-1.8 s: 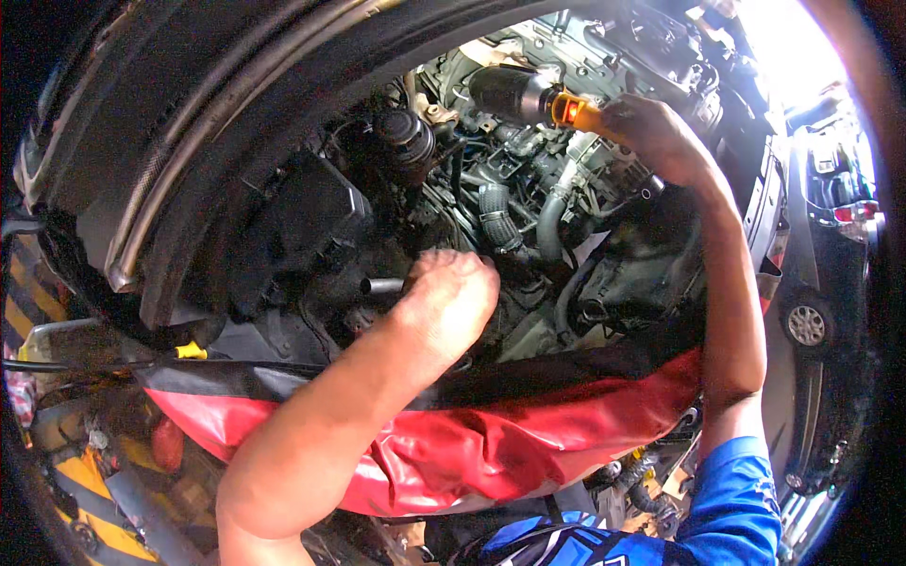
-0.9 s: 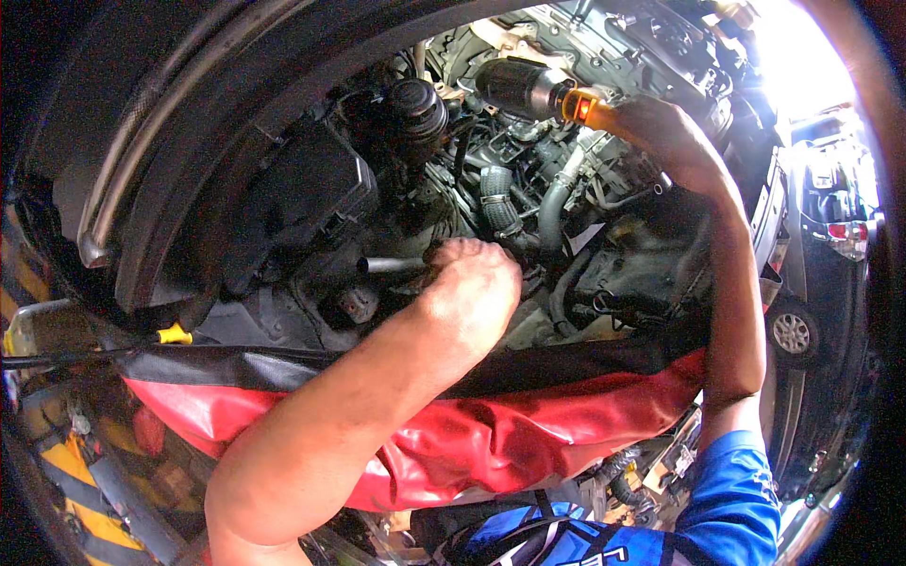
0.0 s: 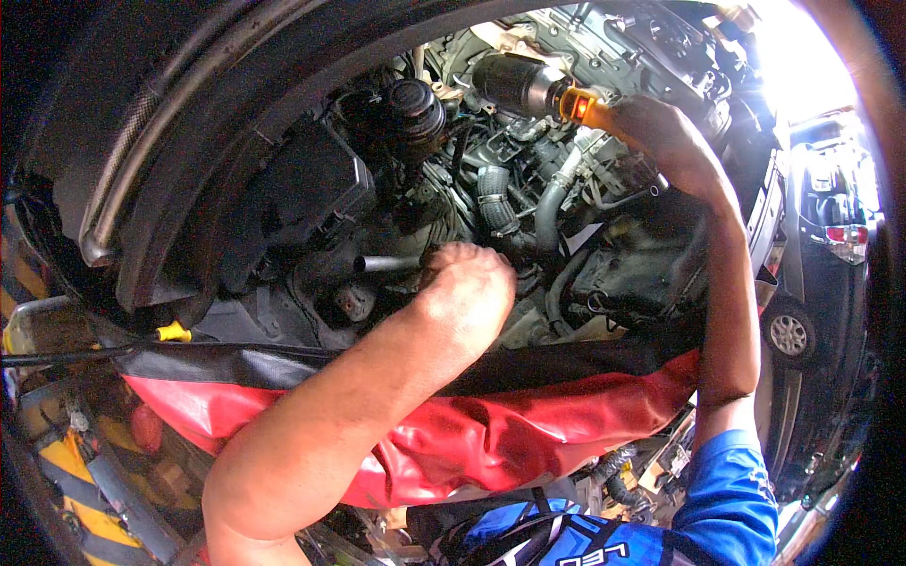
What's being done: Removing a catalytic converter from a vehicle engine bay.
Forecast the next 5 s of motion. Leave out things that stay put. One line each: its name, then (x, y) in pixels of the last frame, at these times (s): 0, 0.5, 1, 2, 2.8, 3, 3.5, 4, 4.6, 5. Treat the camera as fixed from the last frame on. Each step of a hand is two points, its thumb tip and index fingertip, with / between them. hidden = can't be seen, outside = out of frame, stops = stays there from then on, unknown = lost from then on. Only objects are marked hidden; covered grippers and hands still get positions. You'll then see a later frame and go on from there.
orange-handled work lamp: (580, 106) (599, 81) (576, 93) (577, 109) (551, 182) (547, 188) (546, 183) (551, 172) (580, 115) (576, 112)
left hand: (499, 303)/(477, 294) (493, 304)/(485, 293) (490, 318)/(500, 291) (538, 341)/(526, 319) (557, 367)/(545, 346) (540, 351)/(529, 329) (543, 348)/(532, 326) unknown
right hand: (618, 124)/(613, 114) (630, 110)/(628, 100) (621, 115)/(617, 103) (595, 170)/(589, 143) (583, 203)/(570, 169) (573, 215)/(565, 178) (579, 202)/(572, 181) (592, 186)/(583, 168) (634, 148)/(617, 111) (620, 141)/(608, 105)

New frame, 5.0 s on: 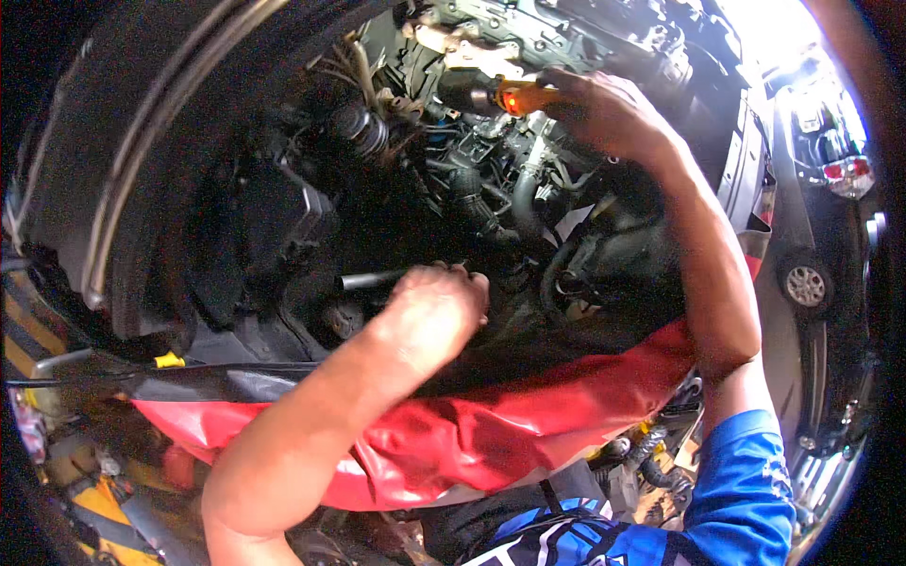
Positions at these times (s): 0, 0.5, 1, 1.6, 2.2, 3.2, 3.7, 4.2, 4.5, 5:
orange-handled work lamp: (515, 99) (549, 85) (545, 71) (539, 74) (539, 67) (620, 27) (715, 176) (698, 161) stops
left hand: (480, 312)/(468, 288) (470, 141)/(466, 148) (477, 140)/(483, 140) (474, 131)/(476, 131) (478, 126)/(484, 134) (425, 410)/(386, 380) (449, 394)/(417, 359) (429, 402)/(389, 372) (423, 388)/(383, 360) unknown
right hand: (566, 117)/(547, 83) (542, 70)/(536, 56) (578, 95)/(573, 73) (578, 104)/(576, 69) (574, 96)/(569, 59) (657, 55)/(648, 30) (742, 209)/(740, 177) (731, 171)/(730, 142) (766, 134)/(760, 118) (763, 160)/(759, 146)

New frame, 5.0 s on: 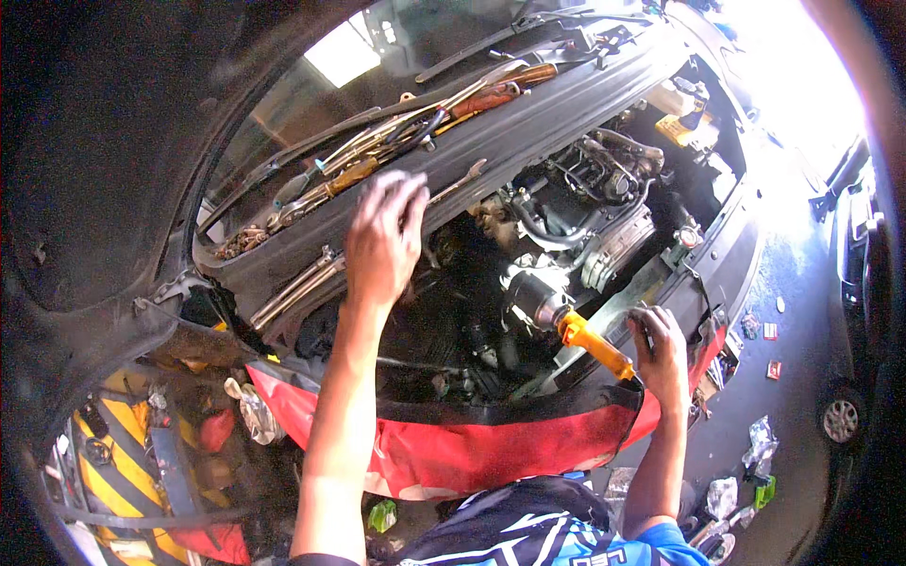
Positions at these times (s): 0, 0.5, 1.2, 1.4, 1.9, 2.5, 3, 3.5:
long thin dipstick with yellow loop handle: hidden hidden hidden hidden hidden hidden (233, 310) (205, 467)
left hand: (425, 199)/(420, 179) (462, 112)/(442, 83) (457, 107)/(444, 90) (458, 107)/(453, 94) (451, 107)/(449, 90) (434, 131)/(429, 89) (347, 227)/(342, 189) (290, 363)/(312, 322)
right hand: (637, 327)/(637, 315) (569, 281)/(568, 266) (482, 116)/(477, 101) (461, 152)/(445, 134) (446, 144)/(433, 116) (325, 225)/(317, 201) (174, 412)/(165, 397) (194, 554)/(190, 545)

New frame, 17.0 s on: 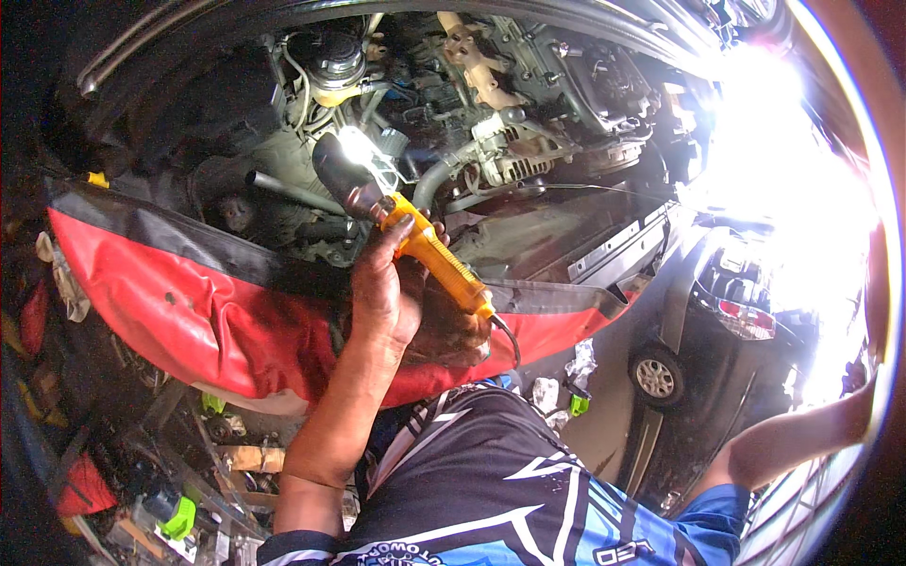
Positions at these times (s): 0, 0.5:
orange-handled work lamp: (402, 222) (426, 213)
left hand: (405, 219)/(407, 207) (442, 213)/(439, 202)

